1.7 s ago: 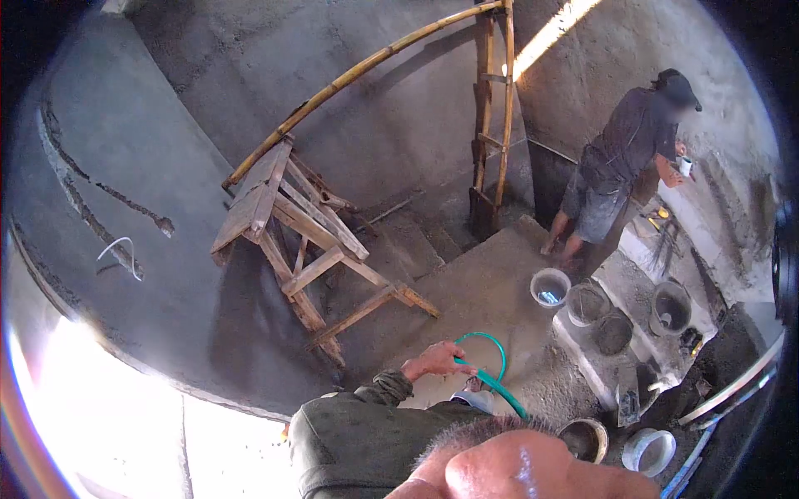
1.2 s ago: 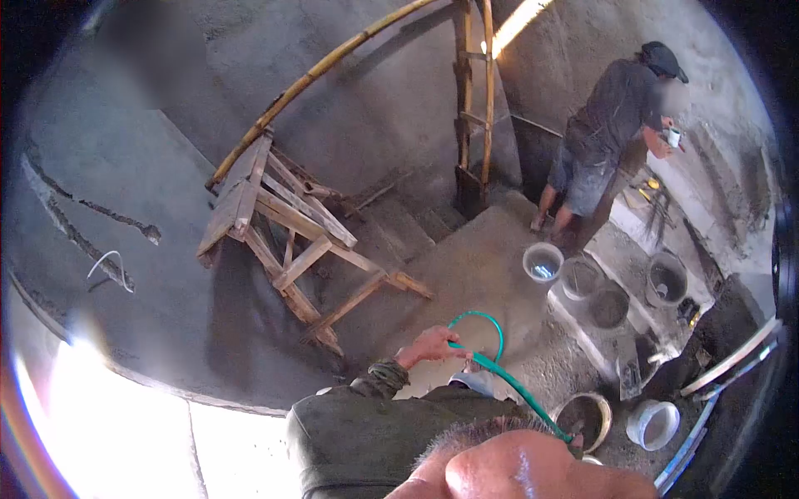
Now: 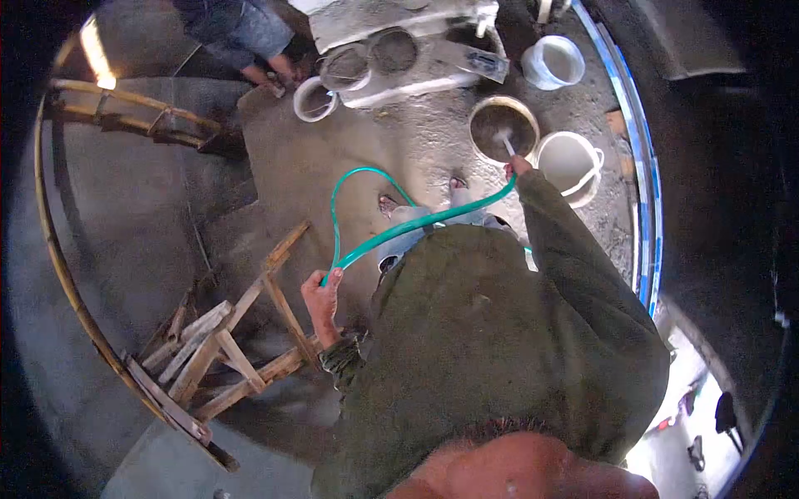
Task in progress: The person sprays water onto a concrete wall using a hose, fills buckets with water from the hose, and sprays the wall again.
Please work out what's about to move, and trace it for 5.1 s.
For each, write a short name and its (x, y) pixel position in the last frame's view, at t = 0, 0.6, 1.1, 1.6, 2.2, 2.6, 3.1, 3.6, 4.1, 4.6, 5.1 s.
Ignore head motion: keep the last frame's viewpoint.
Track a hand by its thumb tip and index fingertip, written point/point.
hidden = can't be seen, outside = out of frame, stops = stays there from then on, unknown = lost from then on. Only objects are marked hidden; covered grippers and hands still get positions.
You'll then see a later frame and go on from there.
green water hose: (424, 221) (419, 220) (416, 215) (411, 210) (412, 210) (424, 210) (427, 207) (426, 205) (423, 209) (415, 204) (410, 205)
right hand: (510, 155)/(506, 164) (509, 152)/(506, 158) (514, 147)/(511, 156) (516, 147)/(514, 153) (514, 150)/(512, 156) (516, 153)/(517, 156) (510, 157)/(511, 162) (507, 160)/(509, 163) (515, 161)/(515, 167) (525, 146)/(521, 153) (520, 144)/(517, 152)

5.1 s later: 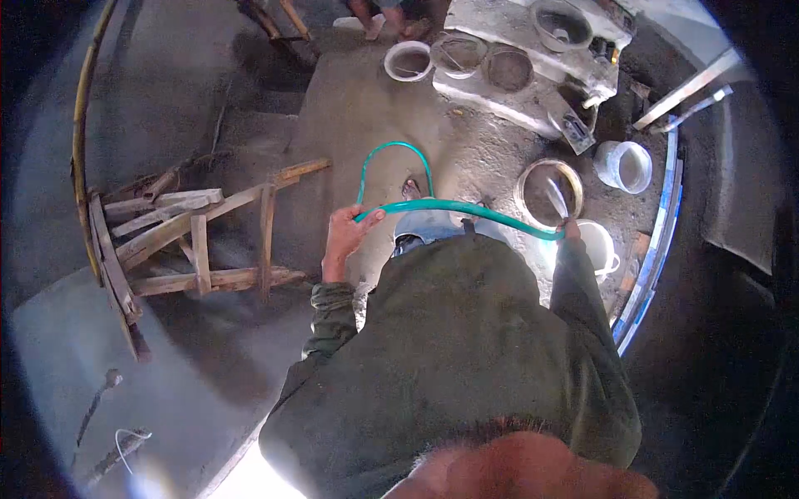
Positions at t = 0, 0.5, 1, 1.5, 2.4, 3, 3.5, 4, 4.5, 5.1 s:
left hand: (382, 215)/(369, 221) (378, 210)/(367, 222) (378, 207)/(367, 218) (376, 207)/(366, 219) (384, 209)/(367, 218) (385, 208)/(369, 215) (383, 208)/(370, 215) (384, 206)/(369, 217) (384, 203)/(368, 216) (378, 199)/(368, 211)
right hand: (568, 214)/(562, 219) (560, 220)/(553, 227) (560, 220)/(555, 224) (555, 219)/(550, 228) (544, 226)/(547, 225) (558, 218)/(554, 225) (552, 226)/(550, 231) (542, 230)/(545, 232) (557, 224)/(554, 230) (553, 216)/(545, 221)

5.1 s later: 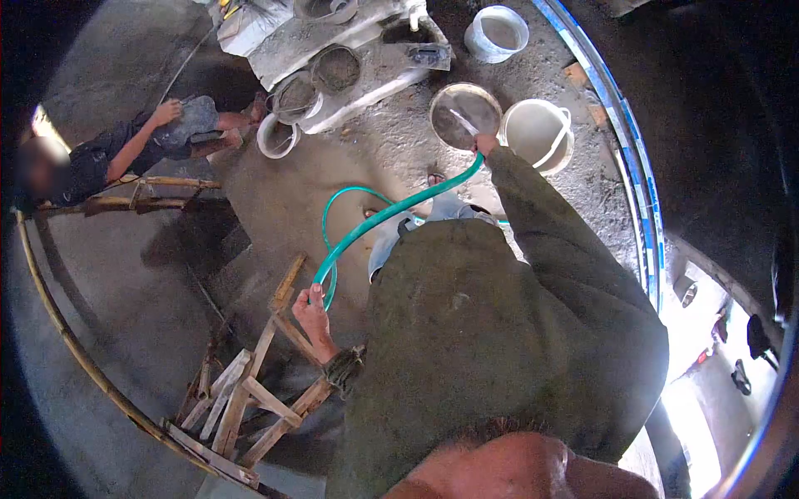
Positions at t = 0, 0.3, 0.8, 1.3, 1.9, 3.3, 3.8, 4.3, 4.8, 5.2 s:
green water hose: (392, 210) (395, 210) (392, 211) (392, 212) (400, 206) (398, 208) (400, 206) (384, 212) (372, 213) (383, 209)
left hand: (314, 283)/(319, 295) (316, 283)/(320, 297) (314, 286)/(320, 298) (313, 287)/(319, 301) (318, 282)/(323, 294) (318, 280)/(322, 292) (319, 279)/(323, 292) (325, 286)/(325, 289) (326, 294)/(331, 303) (329, 292)/(331, 297)
right hand: (474, 139)/(473, 148) (475, 138)/(477, 146) (470, 137)/(472, 144) (470, 136)/(470, 143) (479, 136)/(481, 143) (477, 148)/(479, 154) (487, 149)/(489, 156) (452, 144)/(455, 146) (432, 134)/(437, 137) (443, 135)/(449, 139)

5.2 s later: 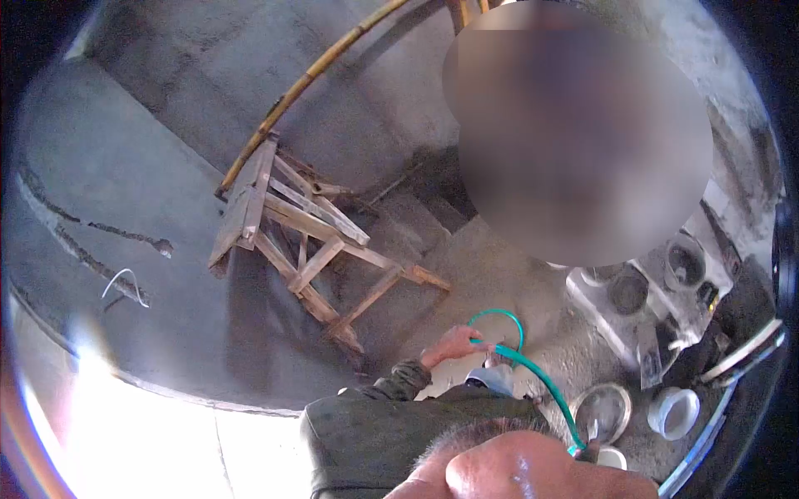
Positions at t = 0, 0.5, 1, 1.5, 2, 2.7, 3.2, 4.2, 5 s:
green water hose: (541, 374) (528, 386) (525, 388) (517, 388) (514, 387) (508, 376) (461, 343) (309, 107) (366, 52)
left hand: (488, 348)/(475, 347) (481, 351)/(470, 349) (481, 349)/(465, 350) (468, 348)/(453, 349) (467, 347)/(451, 347) (452, 347)/(443, 347) (384, 327)/(385, 340) (336, 202)/(349, 212) (381, 131)/(390, 138)
right hand: (594, 404)/(591, 409) (580, 443)/(580, 447) (582, 441)/(576, 446) (576, 440)/(575, 444) (583, 439)/(579, 441) (569, 429)/(573, 428) (507, 268)/(507, 257) (257, 24)/(250, 13) outside

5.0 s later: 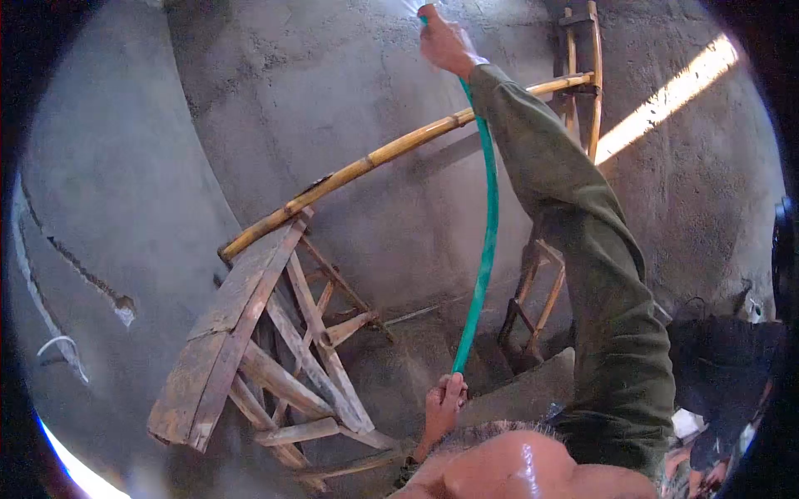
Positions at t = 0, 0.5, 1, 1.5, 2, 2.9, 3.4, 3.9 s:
green water hose: (492, 215) (528, 181) (530, 168) (534, 161) stops
left hand: (454, 377)/(463, 390) (497, 325)/(506, 340) (505, 305)/(512, 320) (509, 292)/(515, 308) (511, 286)/(518, 301) (507, 281)/(515, 296) stops
right hand: (427, 29)/(425, 10) (481, 11)/outside (480, 13)/outside (499, 16)/(499, 2) (507, 20)/(509, 5) (510, 24)/(510, 11) stops

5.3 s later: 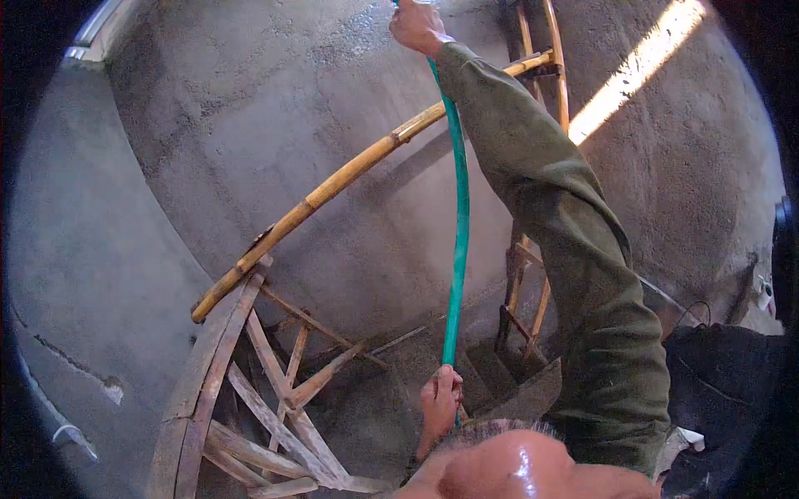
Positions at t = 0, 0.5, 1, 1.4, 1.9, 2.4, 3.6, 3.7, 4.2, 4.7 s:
green water hose: (463, 206) (461, 205) (438, 218) (437, 221) (430, 222) (397, 235) (276, 308) (272, 312) (261, 324) (282, 323)
left hand: (444, 367)/(458, 382) (448, 366)/(462, 379) (433, 374)/(447, 388) (430, 375)/(444, 388) (428, 375)/(443, 388) (411, 388)/(428, 400) (336, 438)/(354, 447) (333, 440)/(352, 449) (325, 449)/(346, 456) (331, 450)/(351, 458)
right hand: (403, 13)/outside (380, 18)/(373, 4) (350, 30)/(346, 15) (354, 37)/(350, 19) (345, 38)/(339, 23) (300, 50)/(296, 37) (184, 122)/(181, 108) (179, 125)/(177, 110) (165, 134)/(162, 120) (187, 135)/(185, 120)

